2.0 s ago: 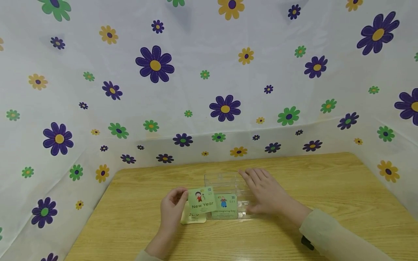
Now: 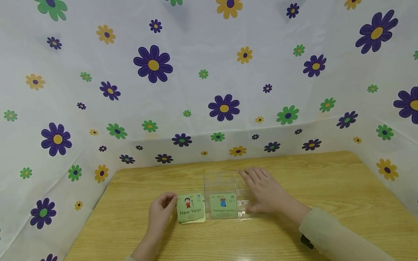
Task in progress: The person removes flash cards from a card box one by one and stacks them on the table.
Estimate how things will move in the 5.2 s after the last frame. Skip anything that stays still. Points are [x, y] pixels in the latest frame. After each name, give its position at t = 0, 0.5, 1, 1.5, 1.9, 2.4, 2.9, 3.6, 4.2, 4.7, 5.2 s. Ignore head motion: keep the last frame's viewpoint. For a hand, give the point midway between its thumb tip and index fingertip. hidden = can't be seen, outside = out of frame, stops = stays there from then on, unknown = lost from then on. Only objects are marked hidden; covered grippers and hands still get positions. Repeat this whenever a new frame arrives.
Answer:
left hand: [173, 193] [175, 194] [175, 193] [176, 192] [177, 191] [177, 192] [177, 192] [177, 190] [179, 189] [182, 189] [185, 189]

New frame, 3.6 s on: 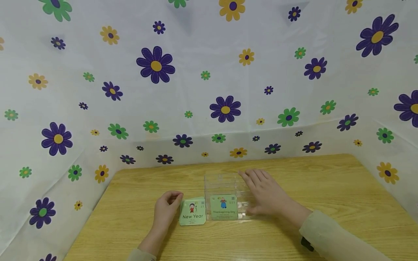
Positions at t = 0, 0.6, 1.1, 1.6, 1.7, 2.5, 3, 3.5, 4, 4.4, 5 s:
left hand: [178, 191] [179, 190] [182, 190] [186, 190] [186, 190] [192, 190] [195, 191] [198, 191] [201, 191] [203, 190] [205, 192]

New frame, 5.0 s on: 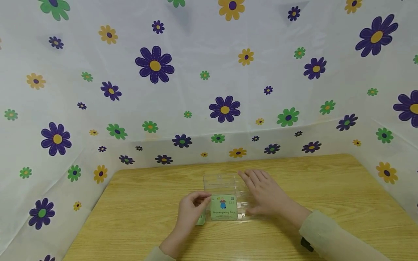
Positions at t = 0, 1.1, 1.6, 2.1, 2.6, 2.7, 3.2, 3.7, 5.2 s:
green Thanksgiving Day flash card: [224, 207] [223, 207] [222, 207] [221, 206] [220, 205] [219, 205] [219, 204] [218, 201] [209, 200]
left hand: [205, 192] [204, 193] [203, 192] [202, 192] [201, 191] [201, 191] [200, 190] [198, 188] [191, 186]

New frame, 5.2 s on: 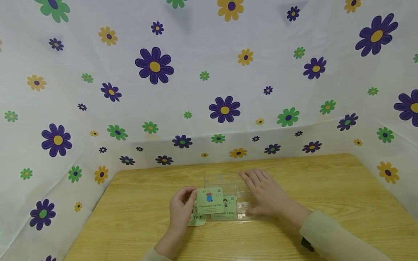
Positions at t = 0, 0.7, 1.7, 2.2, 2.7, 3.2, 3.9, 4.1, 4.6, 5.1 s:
green Thanksgiving Day flash card: [210, 201] [205, 201] [198, 202] [195, 202] [193, 203] [191, 206] [192, 209] stops
left hand: [191, 186] [187, 186] [180, 187] [177, 188] [175, 188] [173, 190] [175, 193] stops

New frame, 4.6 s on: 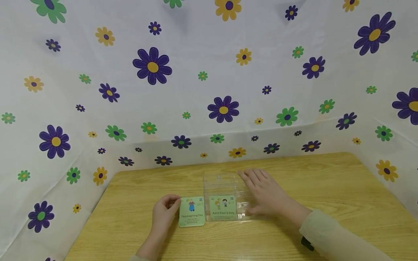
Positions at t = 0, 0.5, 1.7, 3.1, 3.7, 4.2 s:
green Thanksgiving Day flash card: [192, 211] [191, 211] [191, 213] [193, 219] stops

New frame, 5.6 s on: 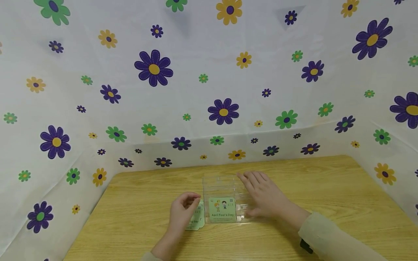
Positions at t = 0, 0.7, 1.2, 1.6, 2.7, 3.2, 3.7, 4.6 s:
left hand: [195, 194] [199, 193] [202, 191] [203, 192] [203, 195] [203, 194] [201, 193] [199, 190]

